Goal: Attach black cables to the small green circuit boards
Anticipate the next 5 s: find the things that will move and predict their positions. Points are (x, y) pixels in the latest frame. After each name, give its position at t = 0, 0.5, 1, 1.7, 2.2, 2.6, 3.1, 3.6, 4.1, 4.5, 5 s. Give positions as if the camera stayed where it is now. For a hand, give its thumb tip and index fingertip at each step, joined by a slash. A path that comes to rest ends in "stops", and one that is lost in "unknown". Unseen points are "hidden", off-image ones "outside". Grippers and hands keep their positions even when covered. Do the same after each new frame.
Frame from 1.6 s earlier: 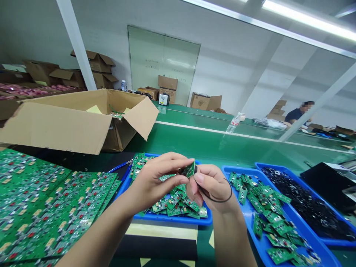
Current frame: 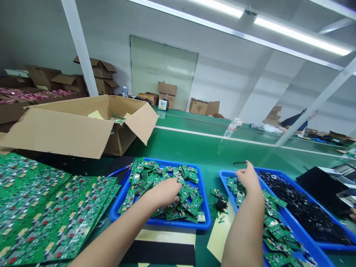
small green circuit board: hidden hidden hidden hidden (190, 174) (180, 173) (166, 162) (167, 162) (171, 168) (177, 164) (177, 164)
thin black cable strip: (240, 162) (216, 157) (197, 160) (197, 160) (190, 147) (180, 148) (184, 161) (184, 159) (193, 166) hidden hidden
left hand: (175, 201)/(177, 196) (177, 200)/(182, 198) (190, 198)/(187, 201) (187, 212)/(192, 207) (192, 179)/(184, 177) (191, 176)/(195, 177) (182, 163)/(178, 169) (182, 162)/(180, 167) (176, 160)/(184, 154) (180, 166)/(185, 170) (179, 166)/(179, 177)
right hand: (237, 171)/(245, 158) (215, 166)/(221, 156) (198, 171)/(200, 157) (198, 171)/(199, 157) (193, 167)/(196, 145) (184, 166)/(185, 144) (185, 171)/(175, 160) (186, 164)/(182, 164) (200, 157)/(196, 160) (185, 165)/(181, 171) (184, 167)/(181, 173)

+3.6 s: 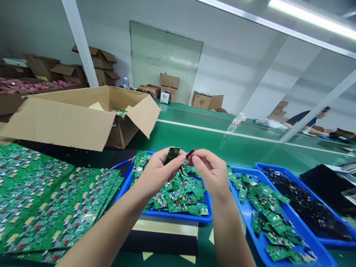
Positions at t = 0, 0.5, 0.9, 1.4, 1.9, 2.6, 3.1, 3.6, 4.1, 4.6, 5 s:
small green circuit board: (171, 156) (175, 162) (182, 159) (182, 158) (182, 158) (182, 157) (183, 158) (190, 167) (188, 159) (184, 162) (184, 160)
thin black cable strip: (190, 154) (199, 160) hidden hidden hidden hidden hidden hidden (198, 151) (209, 164) (209, 179)
left hand: (188, 156)/(185, 162) (181, 154)/(189, 147) (185, 160)/(190, 164) (184, 160)/(184, 171) (183, 160)/(183, 172) (184, 156)/(185, 168) (187, 159)/(188, 171) (191, 172)/(184, 186) (189, 166)/(196, 155) (182, 165)/(198, 153) (183, 162)/(190, 152)
right hand: (192, 158)/(188, 158) (207, 151)/(202, 154) (190, 159)/(186, 165) (189, 161)/(186, 167) (187, 161)/(182, 166) (192, 160)/(200, 141) (196, 159)/(192, 162) (196, 159)/(188, 154) (201, 146)/(196, 142) (205, 154)/(197, 173) (194, 167)/(192, 179)

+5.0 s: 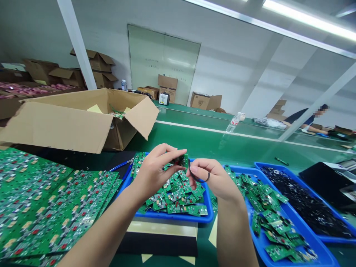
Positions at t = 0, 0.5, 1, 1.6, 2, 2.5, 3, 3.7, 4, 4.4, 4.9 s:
small green circuit board: (181, 161) (185, 167) (184, 167) (183, 166) (185, 169) (189, 164) (190, 166) (186, 161) (189, 164) (184, 162) (185, 162)
thin black cable strip: (205, 179) hidden hidden hidden hidden (201, 153) (202, 152) (198, 163) (205, 164) (196, 170) (199, 173)
left hand: (180, 163)/(187, 152) (190, 178)/(190, 164) (188, 170)/(193, 158) (189, 168)/(194, 159) (191, 169)/(195, 169) (192, 176)/(194, 162) (192, 178)/(194, 163) (190, 170)/(190, 158) (192, 172)/(193, 161) (189, 170)/(191, 157) (186, 166)/(190, 157)
right hand: (190, 168)/(190, 179) (187, 169)/(190, 175) (192, 164)/(189, 167) (193, 164)/(191, 169) (203, 159)/(201, 164) (208, 158)/(205, 164) (200, 160)/(198, 164) (198, 171)/(194, 168) (198, 169)/(197, 172) (201, 163)/(198, 176) (198, 169)/(200, 178)

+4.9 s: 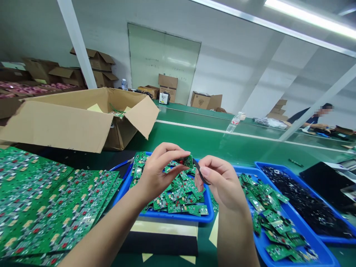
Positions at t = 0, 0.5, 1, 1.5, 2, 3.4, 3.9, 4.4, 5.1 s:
small green circuit board: (186, 162) (187, 164) (184, 164) (188, 174) (186, 163) hidden hidden hidden hidden
thin black cable strip: (200, 173) (196, 177) (196, 180) (193, 185) (216, 133) hidden hidden hidden hidden
left hand: (187, 166)/(191, 157) (189, 175)/(192, 156) (188, 176)/(191, 158) (187, 182)/(201, 164) (189, 171)/(195, 159) unknown
right hand: (199, 169)/(201, 178) (192, 171)/(196, 180) (191, 173)/(197, 183) (188, 178)/(196, 186) (198, 164)/(213, 140) (229, 187)/(231, 185) (227, 195)/(231, 193) (214, 214)/(212, 213) (133, 240)/(128, 241)

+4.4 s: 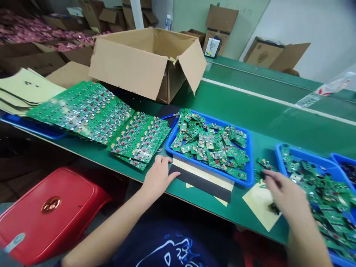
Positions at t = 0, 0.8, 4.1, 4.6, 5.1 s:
thin black cable strip: hidden hidden (254, 173) (255, 181) (251, 172)
right hand: (255, 177)/(248, 175) (177, 169)/(173, 168) (263, 143)/(266, 146) (253, 145)/(257, 146) unknown

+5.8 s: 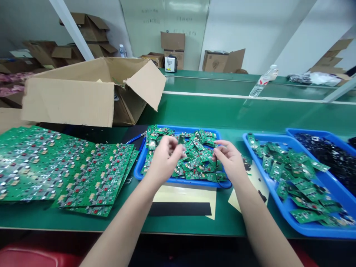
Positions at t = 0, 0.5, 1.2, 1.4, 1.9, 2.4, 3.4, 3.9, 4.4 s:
small green circuit board: (181, 152) (194, 169) (195, 170) (195, 170) (194, 169) (201, 168) (200, 163) (180, 147) (198, 162)
thin black cable strip: (216, 168) hidden hidden hidden hidden hidden hidden hidden (206, 188)
left hand: (182, 147)/(178, 148) (201, 162)/(199, 170) (201, 165)/(207, 165) (201, 164)/(208, 164) (198, 157)/(204, 157) (203, 167)/(206, 178) (195, 165)/(203, 158) (179, 151)/(185, 143) (192, 165)/(199, 160)
right hand: (213, 150)/(215, 145) (207, 167)/(204, 145) (204, 167)/(195, 151) (204, 166)/(194, 152) (208, 161)/(206, 146) (209, 159)/(203, 160) (210, 164)/(206, 165) (223, 170)/(216, 165) (200, 173)/(199, 185)

